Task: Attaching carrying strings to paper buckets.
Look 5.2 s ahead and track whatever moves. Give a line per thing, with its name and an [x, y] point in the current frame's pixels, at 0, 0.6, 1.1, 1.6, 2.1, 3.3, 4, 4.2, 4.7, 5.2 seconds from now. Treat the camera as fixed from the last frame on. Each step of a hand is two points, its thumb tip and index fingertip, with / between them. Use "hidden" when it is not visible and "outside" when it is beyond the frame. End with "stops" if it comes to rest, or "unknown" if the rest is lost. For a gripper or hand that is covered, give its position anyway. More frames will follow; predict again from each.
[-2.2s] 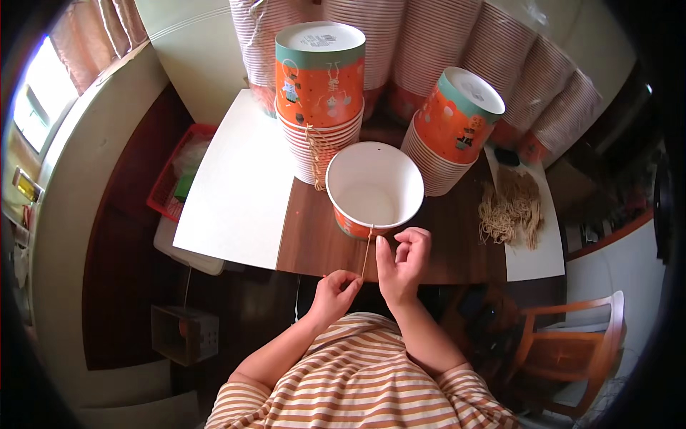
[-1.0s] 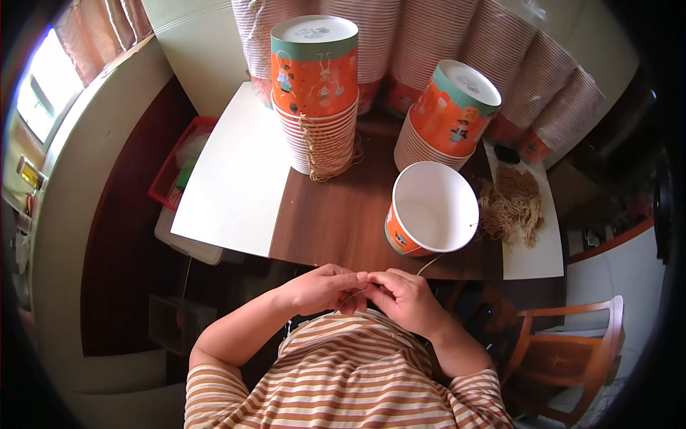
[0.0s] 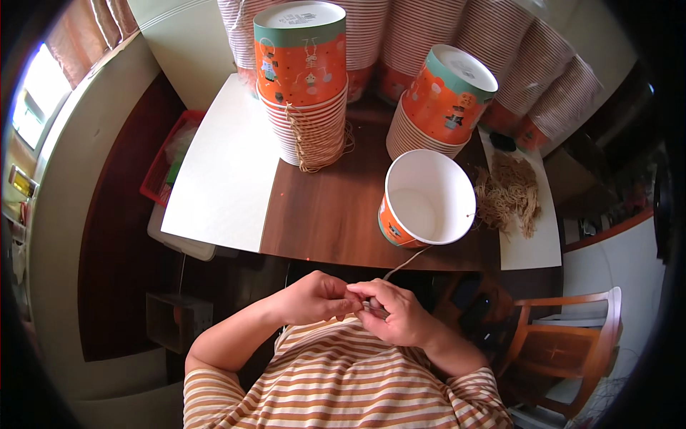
tan twine string: [392, 271] [408, 270] [413, 271] [424, 257] [431, 252] [434, 240] [435, 238] [449, 257] [371, 251] [449, 193]
left hand: [357, 304]/[358, 310] [360, 294]/[362, 300] [358, 294]/[360, 288] [377, 279]/[376, 279] [368, 279]/[379, 274] [371, 174]/[378, 167] [374, 180]/[379, 175] [371, 207]/[372, 199] [352, 260]/[355, 264] [389, 243]/[393, 238]
right hand: [361, 314]/[354, 288] [369, 299]/[370, 291] [376, 295]/[379, 291] [391, 280]/[396, 274] [389, 277]/[387, 274] [393, 177]/[397, 182] [387, 176]/[388, 178] [386, 204]/[386, 200] [419, 262]/[422, 248] [410, 248]/[412, 241]

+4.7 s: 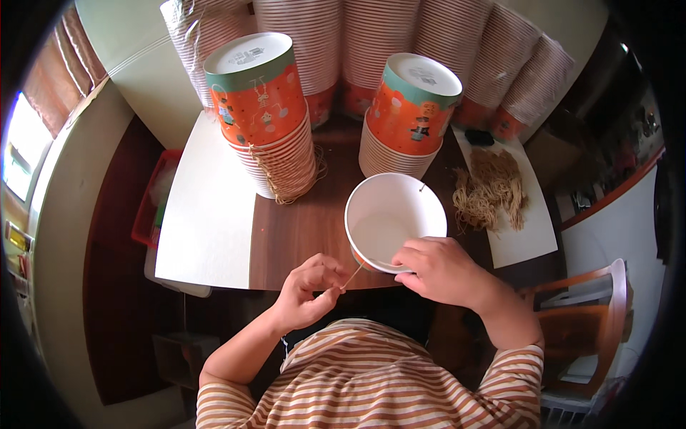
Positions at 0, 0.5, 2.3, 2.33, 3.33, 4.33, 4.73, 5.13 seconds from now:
orange paper bucket with teal base: [393, 224] [388, 220] [352, 221] stops
tan twine string: [353, 277] [420, 212] [363, 273] [362, 274] [347, 240] [346, 237] stops
left hand: [336, 289]/[339, 291] [368, 268]/[371, 262] [346, 288]/[346, 286] [345, 289]/[346, 287] [339, 288]/[334, 283] [337, 288]/[333, 284] [335, 287]/[331, 285] [335, 288]/[336, 282]
right hand: [402, 280]/[403, 267] [386, 272]/[388, 266] [375, 294]/[379, 293] [373, 295]/[376, 293] [356, 282]/[348, 278] [346, 281]/[339, 277] stops

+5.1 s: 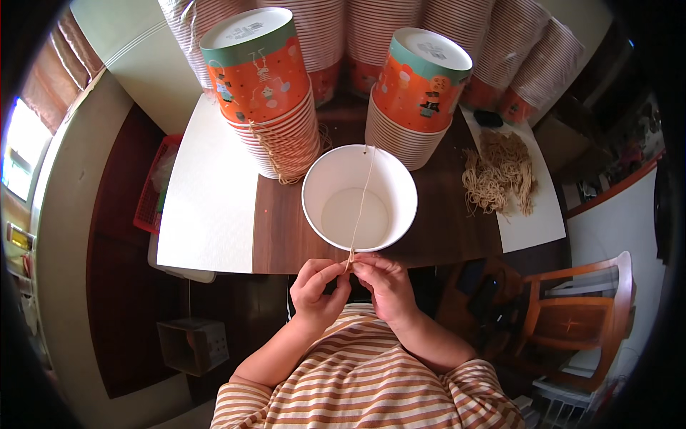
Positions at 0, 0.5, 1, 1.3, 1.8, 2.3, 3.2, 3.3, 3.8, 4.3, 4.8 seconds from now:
orange paper bucket with teal base: [359, 201] [359, 201] [359, 201] [359, 201] [341, 201] [333, 207] [338, 200] [334, 201] [334, 202] [321, 202] [304, 204]
tan twine string: [358, 217] [358, 217] [348, 219] [346, 218] [333, 222] [320, 227] [323, 224] [323, 224] [321, 225] [320, 250] [298, 247]
left hand: [342, 272]/[343, 265] [342, 270]/[343, 266] [337, 270]/[339, 268] [334, 267]/[338, 265] [336, 267]/[339, 266] [338, 265]/[343, 262] [341, 264]/[339, 272] [341, 265]/[340, 273] [341, 268]/[338, 274] [338, 277]/[336, 279] [320, 289]/[319, 288]
right hand: [358, 266]/[351, 261] [358, 266]/[349, 264] [356, 261]/[347, 260] [352, 263]/[350, 263] [359, 253]/[363, 252] [346, 268]/[349, 265] [349, 261]/[347, 260] [346, 266]/[345, 265] [345, 268]/[344, 264] [361, 241]/[359, 241] [351, 174]/[359, 169]

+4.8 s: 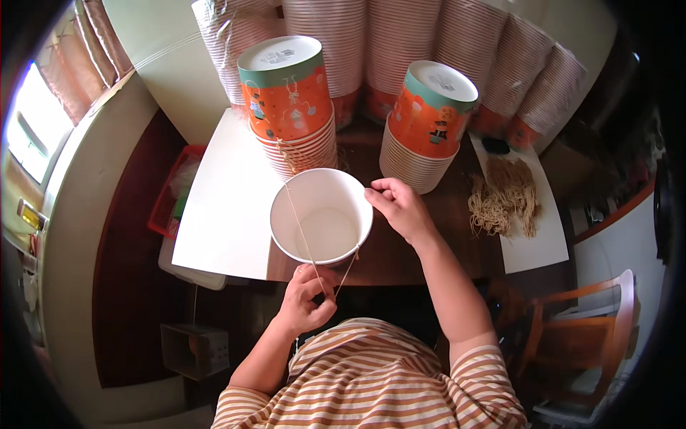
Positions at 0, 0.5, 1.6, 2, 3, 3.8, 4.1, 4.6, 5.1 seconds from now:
orange paper bucket with teal base: [322, 218] [325, 231] [390, 206] [397, 199] [400, 209] [402, 208] [403, 207] [414, 189] [445, 188]
tan twine string: [312, 257] [319, 283] [339, 245] [385, 234] [371, 250] [369, 251] [372, 248] [380, 253] [373, 231]
left hand: [330, 297]/[329, 296] [301, 266]/[284, 244] [339, 272]/[339, 268] [398, 300]/[402, 268] [335, 230]/[341, 228] [330, 228]/[337, 225] [333, 227]/[344, 226] [327, 219]/[329, 204] [360, 202]/[367, 196]
right hand: [365, 194]/[372, 190] [379, 258]/[375, 232] [431, 253]/[441, 243] [422, 254]/[434, 244] [412, 267]/[426, 255] [417, 271]/[430, 264] [416, 269]/[431, 259] [453, 245]/[450, 230] [467, 243]/[456, 235]

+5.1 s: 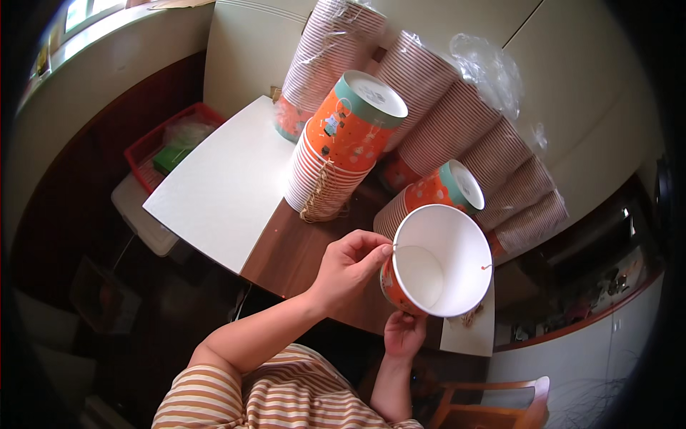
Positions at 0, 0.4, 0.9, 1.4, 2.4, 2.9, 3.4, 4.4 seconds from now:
orange paper bucket with teal base: [434, 263] [437, 265] [415, 273] [443, 263] [433, 263] [393, 267] [385, 275] [372, 282]
tan twine string: [384, 273] [377, 274] [365, 243] [383, 282] [403, 250] [365, 256] [357, 271] [365, 276]
left hand: [386, 247]/[389, 244] [374, 248]/[375, 241] [365, 247]/[367, 239] [371, 251]/[379, 237] [394, 258]/[392, 254] [365, 261]/[364, 263] [354, 272]/[354, 274] [359, 274]/[358, 277]
right hand: [427, 312]/[421, 303] [428, 313]/[425, 297] [434, 315]/[435, 294] [430, 312]/[429, 299] [428, 312]/[422, 305] [395, 310]/[391, 301] [399, 324]/[397, 327] [364, 269]/[364, 256]

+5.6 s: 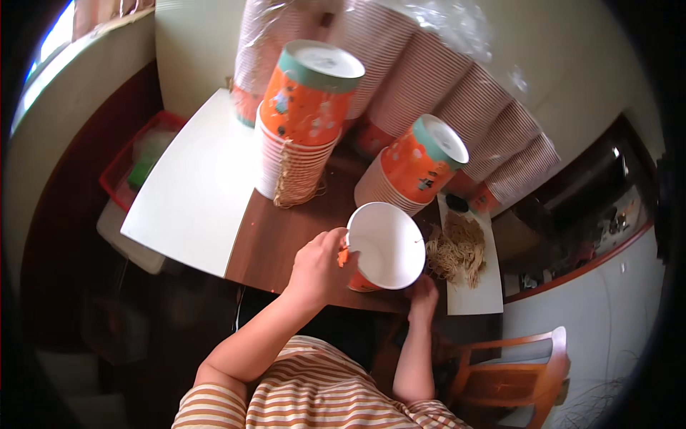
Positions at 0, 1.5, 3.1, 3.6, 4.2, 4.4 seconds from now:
orange paper bucket with teal base: [382, 249] [403, 179] [308, 83] [311, 84] [314, 89] [314, 89]
tan twine string: [354, 241] [356, 220] [289, 140] stops
left hand: [356, 253]/[347, 234] [379, 233]/[384, 210] [348, 215]/[352, 212] [326, 210]/[328, 206] [275, 180]/[279, 175] [266, 159]/[264, 151]
right hand: [419, 276]/[415, 274] [411, 249]/[416, 241] [327, 66]/[331, 62] [322, 66]/[322, 63] [334, 102]/[343, 102] [321, 153]/[332, 145]

